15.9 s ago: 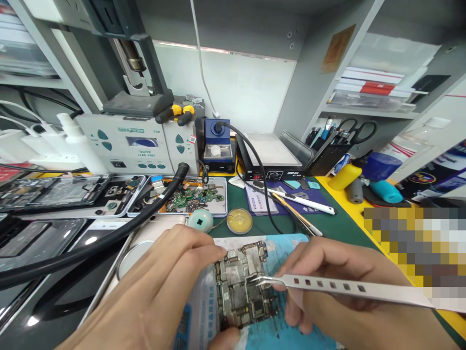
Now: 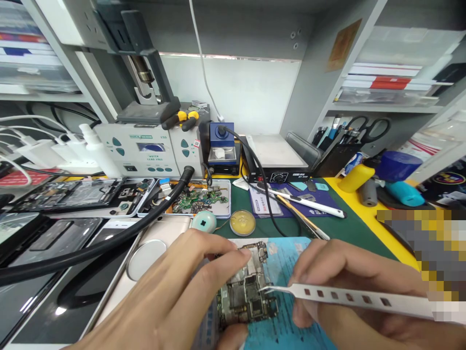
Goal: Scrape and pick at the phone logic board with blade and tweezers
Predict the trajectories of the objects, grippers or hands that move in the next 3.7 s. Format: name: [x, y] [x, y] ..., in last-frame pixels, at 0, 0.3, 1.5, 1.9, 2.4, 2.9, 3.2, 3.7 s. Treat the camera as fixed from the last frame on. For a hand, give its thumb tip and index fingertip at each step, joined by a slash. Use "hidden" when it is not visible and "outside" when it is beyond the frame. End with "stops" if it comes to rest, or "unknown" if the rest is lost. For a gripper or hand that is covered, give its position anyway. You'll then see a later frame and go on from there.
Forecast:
metal tweezers with perforated handle: hidden hidden [356, 278] [395, 217] [363, 195] [371, 192] [414, 188] [381, 180]

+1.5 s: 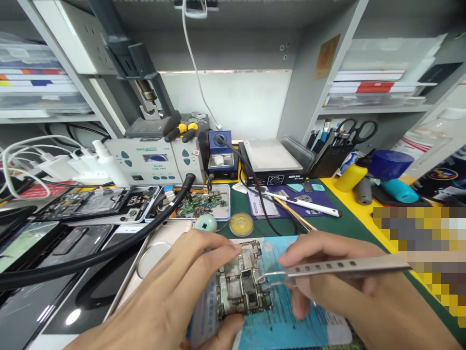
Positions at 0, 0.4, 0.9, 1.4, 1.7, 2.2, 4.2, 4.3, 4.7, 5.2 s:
metal tweezers with perforated handle: [335, 267] [367, 213] [347, 194] [353, 191] [384, 186] [362, 180] hidden hidden [282, 200] [285, 201]
left hand: [215, 303]/[233, 261] [225, 306]/[233, 256] [219, 315]/[232, 250] [186, 234]/[203, 235] [183, 221]/[190, 230] [204, 235]/[207, 217] [208, 241]/[210, 224] [202, 241]/[204, 224] [207, 247]/[211, 229] [204, 244]/[208, 226]
right hand: [286, 274]/[281, 276] [314, 213]/[301, 220] [297, 188]/[291, 216] [308, 184]/[298, 210] [339, 175]/[309, 208] [308, 176]/[298, 193] unknown

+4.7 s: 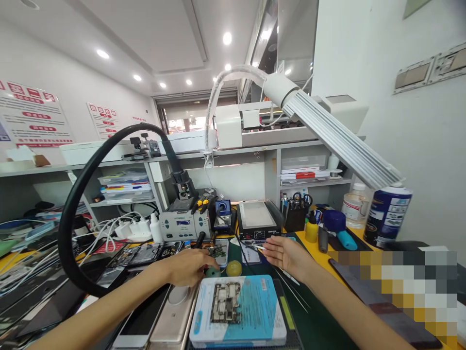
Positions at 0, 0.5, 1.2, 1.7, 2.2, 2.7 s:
round teal chip holder: [213, 273] [213, 273] [208, 270] [198, 229] [199, 199] [202, 202]
left hand: [211, 283]/[214, 272] [209, 281]/[212, 270] [209, 281]/[212, 268] [198, 232]/[198, 222] [206, 204]/[205, 197] [184, 272]/[187, 259]

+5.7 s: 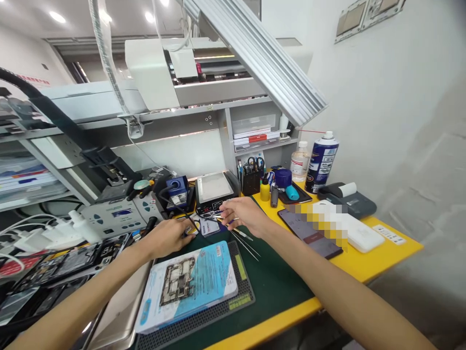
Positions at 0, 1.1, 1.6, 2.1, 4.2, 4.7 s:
metal tweezers with perforated handle: [220, 214] [222, 214] [221, 215] [223, 216] [216, 224] [214, 225]
small round flux tin: hidden [181, 222] [193, 228] stops
right hand: [216, 204]/[216, 206] [218, 212]/[220, 211] [217, 211]/[219, 211] [218, 210]/[220, 209] [214, 215]/[218, 224] [211, 227]/[215, 231]

